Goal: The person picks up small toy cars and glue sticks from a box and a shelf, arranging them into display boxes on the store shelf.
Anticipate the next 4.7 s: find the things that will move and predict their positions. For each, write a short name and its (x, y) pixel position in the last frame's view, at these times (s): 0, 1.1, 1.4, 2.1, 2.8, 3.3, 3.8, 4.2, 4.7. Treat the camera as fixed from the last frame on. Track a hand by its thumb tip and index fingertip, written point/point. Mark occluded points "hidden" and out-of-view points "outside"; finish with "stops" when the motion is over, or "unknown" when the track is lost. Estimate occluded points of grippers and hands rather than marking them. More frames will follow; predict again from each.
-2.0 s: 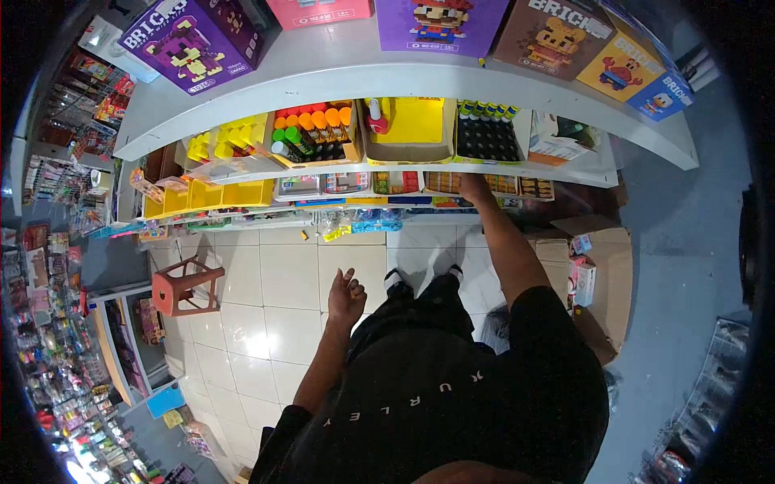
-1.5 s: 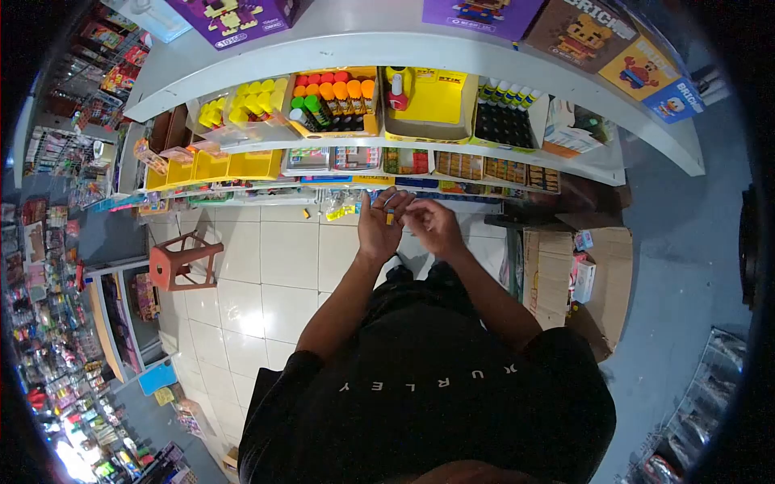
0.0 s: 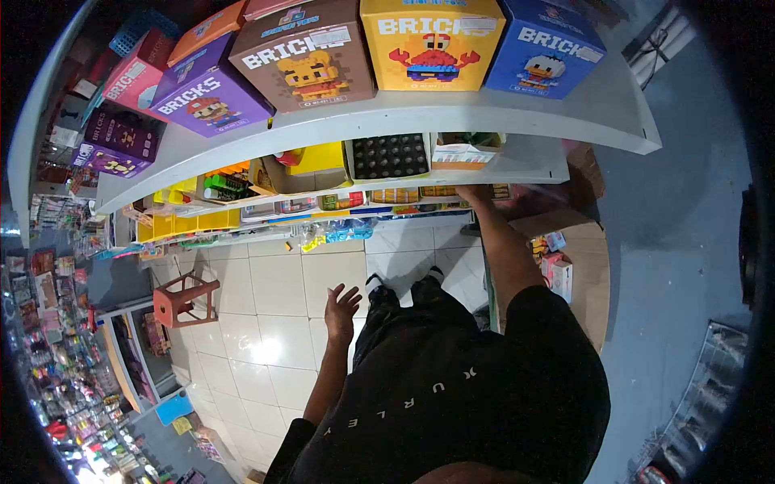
small black product box: hidden hidden hidden hidden hidden (545, 295) (519, 277) (499, 275) (511, 270)
orange and white small box: hidden hidden hidden hidden (529, 335) (529, 335) (515, 322) (516, 307) (543, 297)
left hand: (329, 290)/(344, 285) (345, 295)/(359, 288) (360, 280)/(372, 276) (450, 270)/(450, 265) (465, 283)/(456, 284) (542, 325)/(550, 286) (526, 299)/(523, 271) (507, 296)/(504, 268) (519, 295)/(516, 257)
right hand: (455, 176)/(462, 162) (456, 178)/(455, 165) (458, 189)/(459, 180) (548, 293)/(548, 290) (528, 315)/(547, 307) (559, 310)/(545, 297) (514, 319)/(517, 318) (518, 302)/(518, 303) (552, 292)/(544, 287)

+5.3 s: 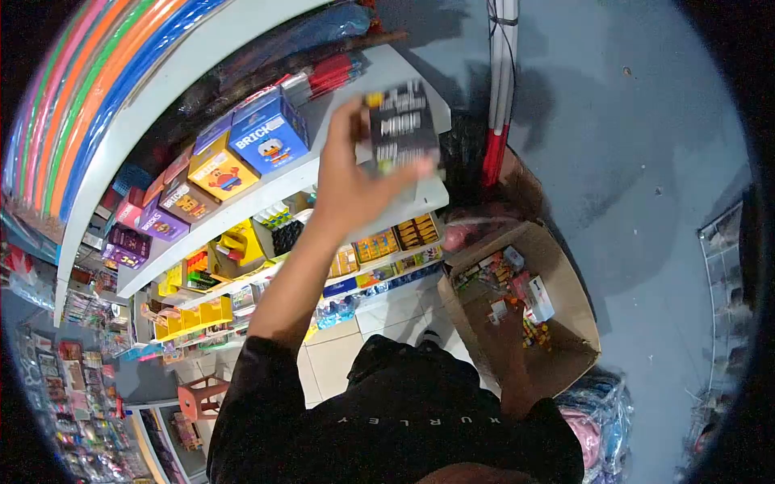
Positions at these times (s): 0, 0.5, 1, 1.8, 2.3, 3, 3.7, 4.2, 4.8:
small black product box: (401, 127) (400, 56) (402, 62) stops
orange and white small box: hidden hidden (484, 302) (341, 278) (340, 243) (344, 185) (353, 189) (347, 191) (314, 197)
orange and white small box: (498, 311) (507, 310) (476, 313) (349, 313) (304, 311) (290, 337) (294, 342) (295, 327) (318, 272)
orange and white small box: hidden hidden (477, 280) (337, 275) (287, 302) (272, 332) (274, 337) (273, 320) (286, 282)
left hand: (428, 167)/(371, 102) (421, 74)/(373, 42) (433, 262)/(440, 208) (348, 292)/(354, 275) (304, 306)/(305, 294) (286, 333)/(284, 318) (289, 337)/(287, 326) (289, 321)/(288, 309) (312, 285)/(310, 272)
right hand: (488, 322)/(504, 297) (494, 317)/(510, 298) (470, 319)/(490, 283) (345, 288)/(367, 257) (371, 243)/(383, 226) (367, 185)/(375, 177) (365, 176)/(369, 165) (363, 171)/(368, 160) (335, 284)/(340, 260)

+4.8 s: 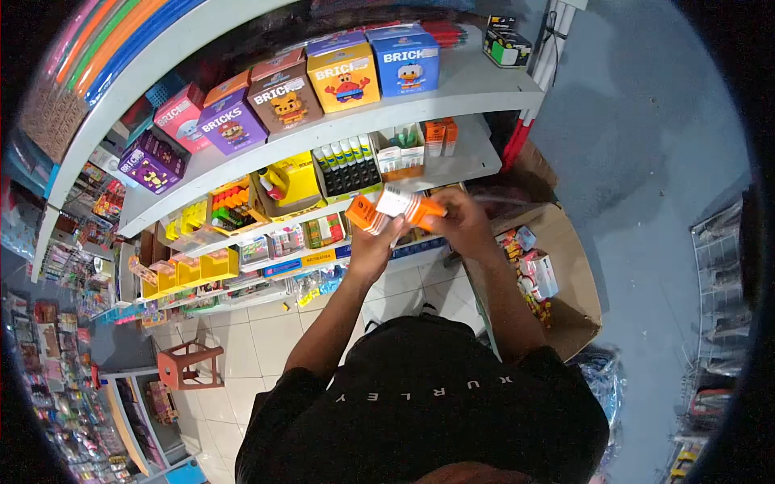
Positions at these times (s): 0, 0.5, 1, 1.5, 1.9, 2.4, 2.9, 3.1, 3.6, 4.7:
orange and white small box: (409, 207) (452, 141) (440, 141) stops
orange and white small box: (367, 215) (358, 246) (345, 257) (357, 240) (395, 224) (461, 140) (443, 149) stops
left hand: (400, 220)/(394, 208) (384, 248)/(379, 244) (369, 258)/(366, 256) (357, 230)/(368, 229) (405, 239)/(411, 230) (418, 257)/(413, 219) (438, 216)/(423, 189) (450, 204)/(425, 180) (452, 207)/(426, 182) (463, 281)/(457, 276)
right hand: (431, 218)/(435, 197) (461, 147)/(463, 129) (449, 137)/(453, 113) (447, 146)/(458, 108) (417, 221)/(412, 189) (476, 148)/(479, 133) (456, 136)/(460, 113) (439, 130)/(443, 107) (437, 115)/(447, 104) (524, 291)/(521, 294)

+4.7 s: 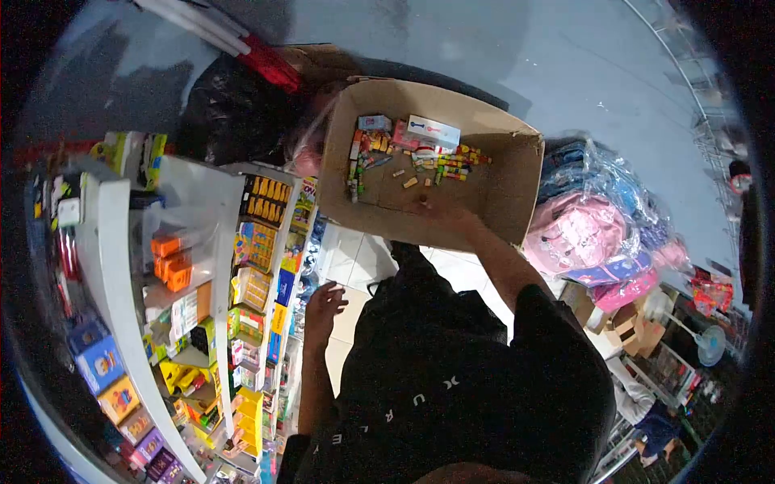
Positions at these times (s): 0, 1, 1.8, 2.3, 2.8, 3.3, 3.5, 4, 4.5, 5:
white and yellow glue stick: hidden hidden hidden (412, 168) (325, 331) (312, 410) (310, 424) (304, 434) (266, 420) (177, 378)
white and yellow glue stick: hidden hidden hidden (425, 215) (369, 347) (360, 411) (360, 418) (311, 433) (271, 423) hidden
yellow-capped glue bottle: hidden hidden hidden (422, 167) (332, 323) (324, 404) (315, 418) (313, 432) (285, 418) (232, 386)
yellow-capped glue bottle: hidden hidden hidden (441, 222) (378, 344) (358, 406) (362, 416) (300, 429) (256, 419) (178, 374)
left hand: (338, 294)/(335, 284) (343, 313)/(342, 307) (344, 300)/(345, 296) (351, 257)/(348, 245) (332, 339)/(317, 314) (309, 410)/(312, 396) (302, 423)/(304, 411) (310, 434)/(305, 425) (286, 419)/(284, 409) (236, 387)/(211, 378)
right hand: (413, 205)/(416, 202) (445, 171)/(446, 160) (454, 192)/(455, 179) (409, 190)/(412, 159) (335, 336)/(323, 320) (342, 414)/(325, 397) (353, 423)/(345, 414) (301, 438)/(295, 431) (263, 431)/(257, 422) (180, 384)/(171, 376)

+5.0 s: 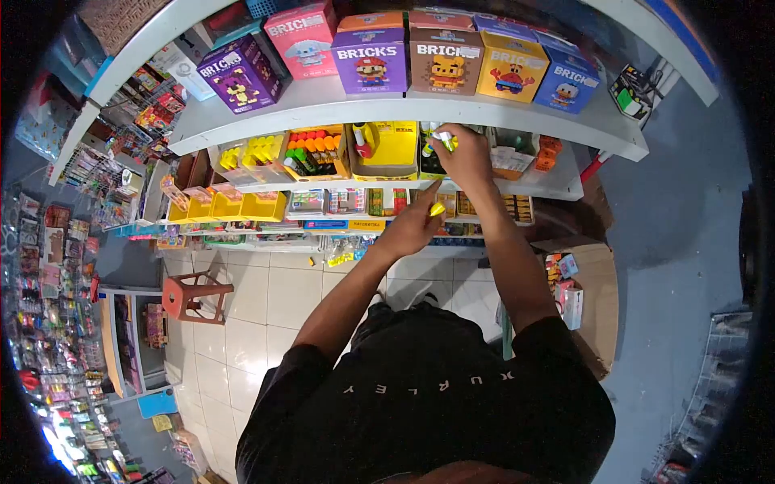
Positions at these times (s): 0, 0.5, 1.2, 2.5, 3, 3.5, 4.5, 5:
white and yellow glue stick: hidden hidden (441, 170) (437, 133) (432, 135) hidden hidden hidden
yellow-capped glue bottle: (436, 211) (430, 201) (421, 192) (423, 193) (421, 194) (420, 189) (261, 196) (216, 199)
yellow-capped glue bottle: (453, 143) (451, 160) (448, 184) (450, 140) (451, 153) (451, 167) (282, 193) (210, 170)
left hand: (443, 217)/(437, 182) (432, 210)/(430, 169) (436, 197)/(437, 194) (432, 201)/(430, 173) (430, 202)/(426, 171) (437, 193)/(438, 180) (274, 186)/(270, 186) (241, 193)/(213, 188)
right hand: (432, 141)/(441, 131) (423, 133)/(428, 127) (440, 138)/(439, 142) (433, 137)/(443, 123) (432, 136)/(435, 127) (461, 143)/(456, 132) (284, 188)/(289, 171) (210, 175)/(211, 166)

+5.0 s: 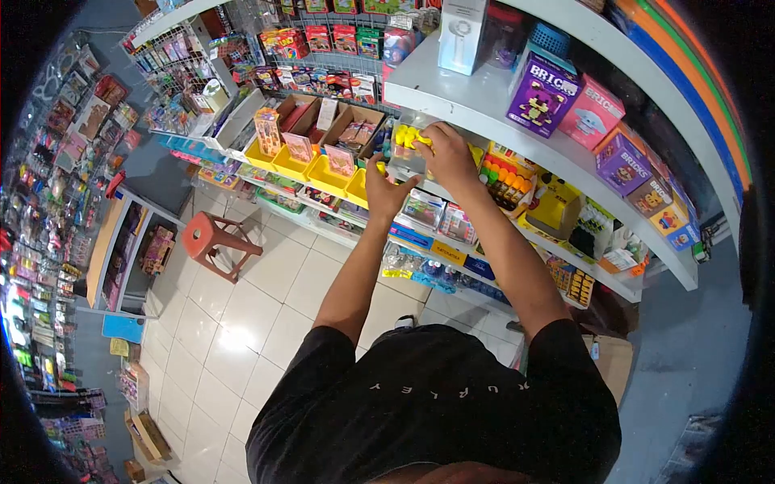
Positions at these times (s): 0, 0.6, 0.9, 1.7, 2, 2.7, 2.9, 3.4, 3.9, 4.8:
yellow-capped glue bottle: (381, 168) (387, 159) (387, 158) (395, 173) (402, 169) (421, 141) (418, 139) hidden hidden hidden
left hand: (418, 179)/(381, 155) (424, 172)/(391, 154) (422, 173)/(391, 154) (404, 188)/(404, 164) (410, 186)/(402, 148) (419, 174)/(385, 136) (418, 174)/(387, 137) (414, 169)/(397, 127) (402, 169)/(406, 136) (465, 286)/(460, 281)
right hand: (418, 145)/(424, 137) (410, 144)/(420, 135) (414, 142)/(423, 139) (403, 170)/(397, 157) (408, 164)/(408, 152) (422, 144)/(426, 136) (423, 145)/(428, 140) (432, 140)/(436, 137) (429, 143)/(426, 135) (512, 341)/(513, 336)

